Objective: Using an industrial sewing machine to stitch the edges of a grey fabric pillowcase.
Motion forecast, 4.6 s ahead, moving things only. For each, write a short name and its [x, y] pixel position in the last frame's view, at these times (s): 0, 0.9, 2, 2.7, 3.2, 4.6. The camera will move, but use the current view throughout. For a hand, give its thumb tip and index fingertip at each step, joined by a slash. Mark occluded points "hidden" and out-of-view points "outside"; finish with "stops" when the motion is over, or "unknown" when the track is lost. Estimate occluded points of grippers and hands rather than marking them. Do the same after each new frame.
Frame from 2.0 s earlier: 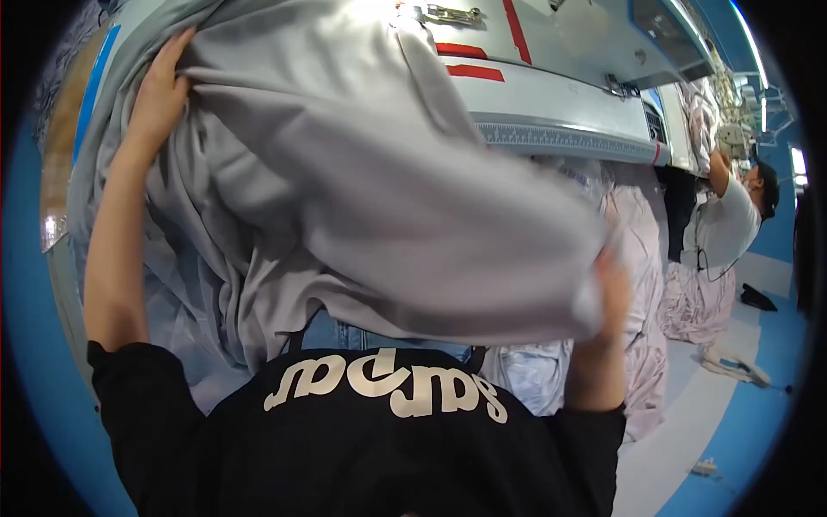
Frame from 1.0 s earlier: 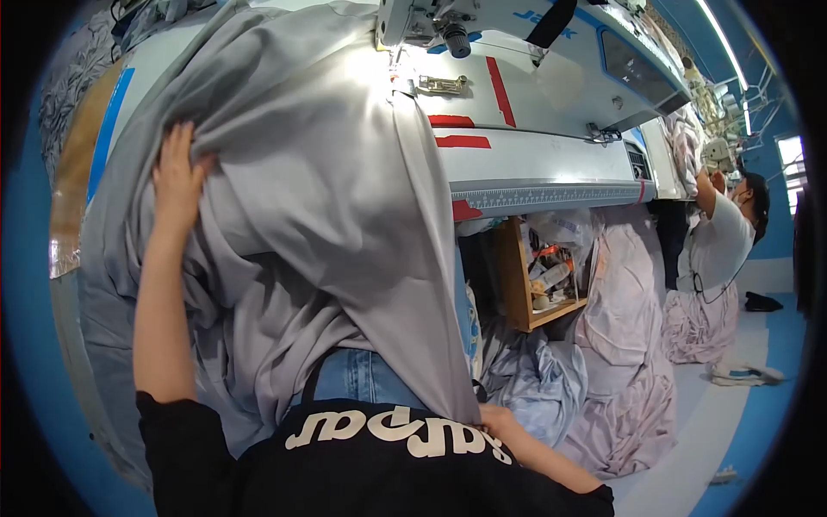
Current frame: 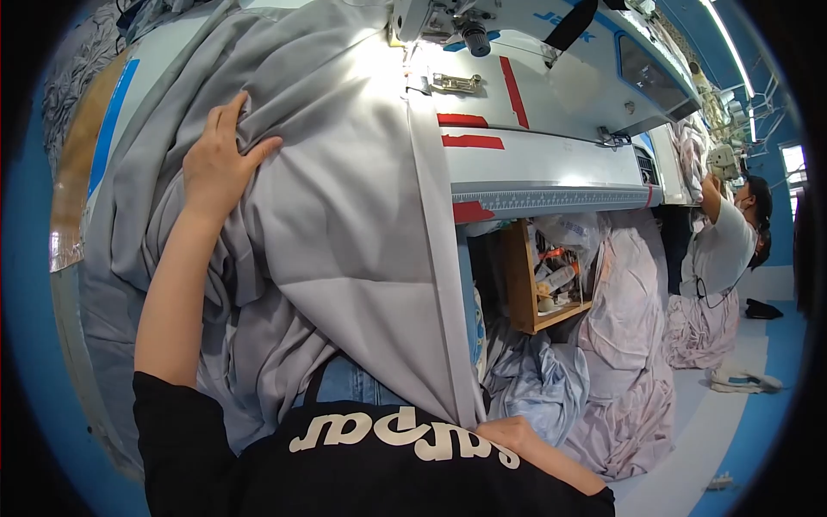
grey fabric pillowcase: [310, 213] [289, 206] [281, 146] [269, 138] [238, 144] [265, 141]
left hand: [273, 140]/[242, 96] [233, 115]/[201, 86] [295, 139]/[286, 77] [325, 59]/[325, 50] [332, 130]/[305, 118] [372, 191]/[404, 133]
right hand: [475, 449]/[474, 440] [456, 416]/[471, 411] [496, 116]/[498, 117] [386, 261]/[384, 239] [319, 269]/[314, 257] [621, 142]/[619, 137]

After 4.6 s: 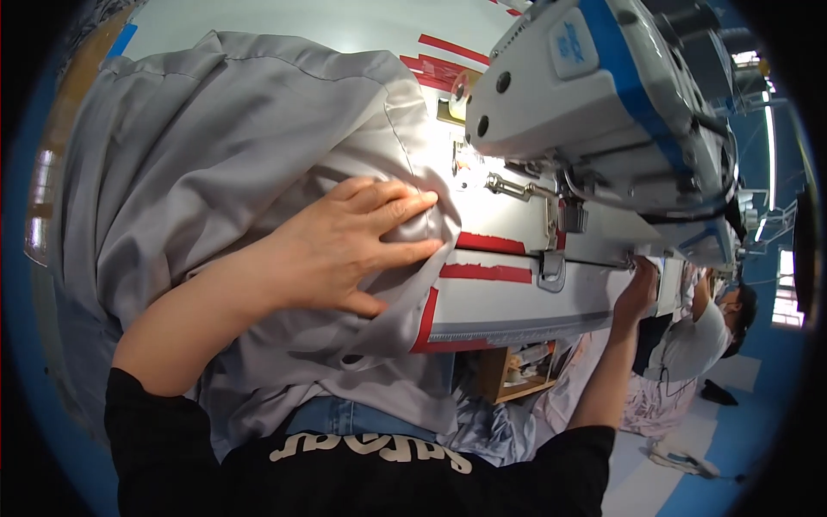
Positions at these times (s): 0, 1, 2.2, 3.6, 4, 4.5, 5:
grey fabric pillowcase: [258, 207] [279, 199] [281, 195] [335, 290] [323, 296] [337, 311] [323, 302]
dark thread snips: [634, 262] [441, 244] [427, 242] [639, 297] stops
left hand: [379, 298]/[433, 244] [375, 327]/[433, 262] [371, 329]/[427, 259] [460, 276]/[455, 275] [463, 291]/[460, 277] [473, 291]/[457, 290] [481, 293]/[468, 283]
right hand: [642, 265]/[642, 258] [461, 270]/[442, 219] [462, 258]/[423, 216] [539, 352]/[548, 354] [541, 346]/[547, 352] [554, 354]/[553, 357] [552, 367]/[560, 349]

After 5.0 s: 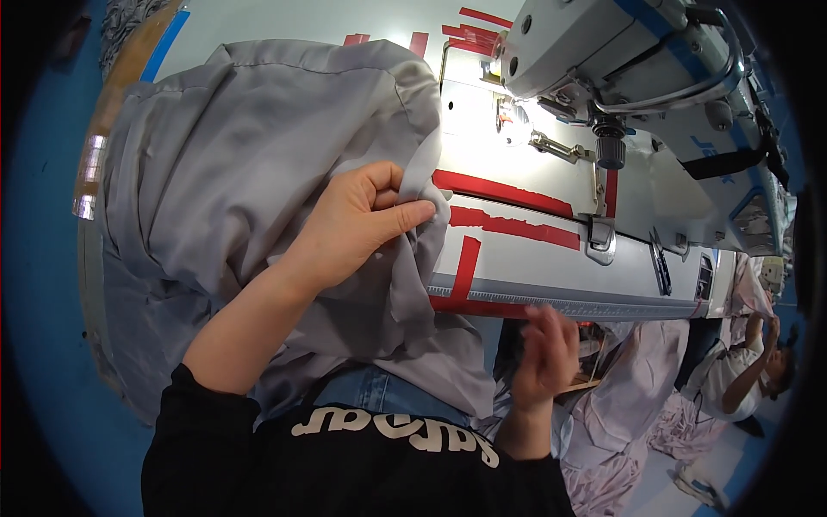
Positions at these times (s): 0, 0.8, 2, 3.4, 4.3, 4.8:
grey fabric pillowcase: [271, 200] [273, 199] [279, 200] [260, 240] [302, 296] [311, 300]
thin metal needle tool: hidden [454, 241] [450, 260] [404, 250] [442, 196] [461, 169]
left hand: [428, 208]/[423, 203] [430, 211]/[425, 207] [442, 223]/[439, 221] [325, 290]/[344, 276] [297, 273]/[313, 277] [282, 257]/[297, 285]
right hand: [541, 328]/[547, 303] [484, 287]/[471, 247] [465, 278]/[452, 256] [389, 255]/[437, 246] [377, 212]/[425, 213] [403, 179]/[421, 186]

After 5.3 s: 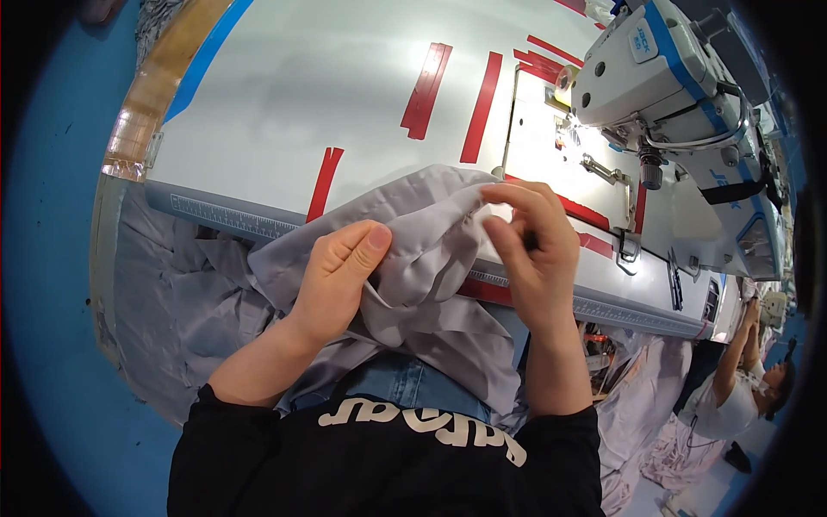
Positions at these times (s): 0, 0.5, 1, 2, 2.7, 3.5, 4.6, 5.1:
grey fabric pillowcase: [394, 265] [434, 260] [441, 200] [467, 189] [471, 184] [476, 178] [464, 185] [463, 199]
thin metal needle tool: [553, 188] [568, 197] [522, 254] [524, 280] [507, 280] [510, 259] [531, 251] [528, 264]
left hand: [383, 225]/[408, 249] [460, 252]/[462, 201] [507, 146]/[529, 91] [526, 86]/[517, 77] [538, 93]/[531, 79] [558, 89]/[557, 81] [559, 88]/[551, 73] [578, 88]/[572, 75]
right hand: [500, 219]/[491, 199] [518, 228]/[513, 217] [535, 257]/[538, 219] [537, 268]/[543, 241] [519, 274]/[525, 236] [516, 263]/[539, 216] [520, 262]/[551, 214] unknown

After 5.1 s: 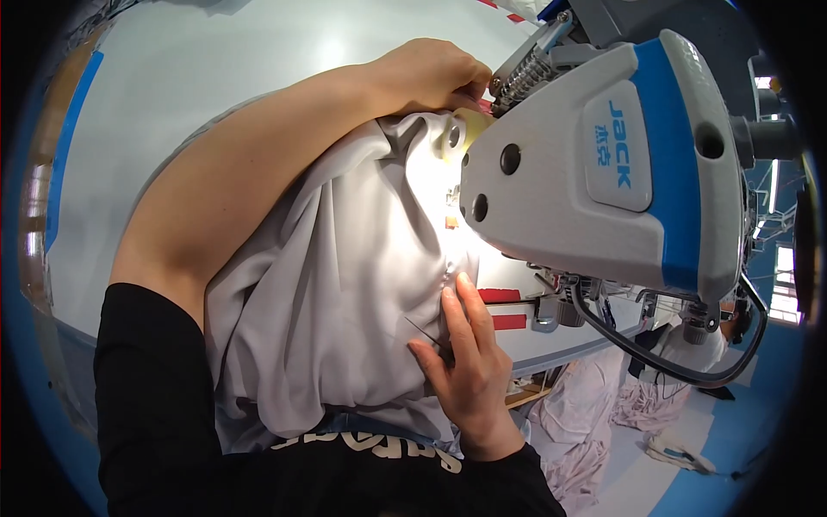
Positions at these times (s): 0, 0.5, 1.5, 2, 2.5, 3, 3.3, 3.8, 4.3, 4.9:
grey fabric pillowcase: [342, 278] [313, 277] [314, 282] [307, 272] [308, 272] [308, 272] hidden hidden hidden [304, 282]
thin metal needle tool: [421, 356] [420, 368] [461, 269] [459, 270] [459, 269] [460, 269] [460, 270] [460, 270] [457, 271] [443, 298]
left hand: [476, 110]/[469, 91] [422, 301]/[435, 245] [400, 351]/[448, 290] stops

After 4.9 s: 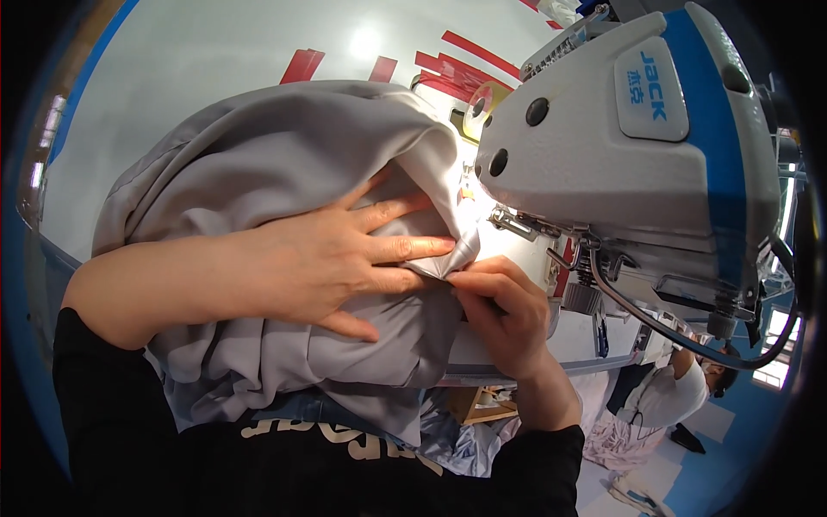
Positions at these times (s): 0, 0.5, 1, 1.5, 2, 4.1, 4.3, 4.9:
grey fabric pillowcase: [291, 233] [296, 266] [306, 260] [327, 245] [302, 238] [285, 233] [285, 231] [279, 243]
thin metal needle tool: [435, 277] [462, 367] [430, 312] [452, 289] [428, 374] [475, 251] [453, 229] [505, 298]
left hand: [369, 333]/[405, 280] [369, 318]/[444, 235] [381, 265]/[436, 194] [408, 205]/[448, 131] [379, 330]/[441, 272] [439, 249]/[433, 234] [437, 251]/[439, 235] [405, 273]/[461, 194]
right hand: [463, 288]/[455, 281] [465, 369]/[467, 347] [453, 302]/[442, 273] [471, 280]/[467, 249] [420, 376]/[440, 375] [438, 272]/[455, 260] [438, 259]/[450, 253] [446, 318]/[452, 319]

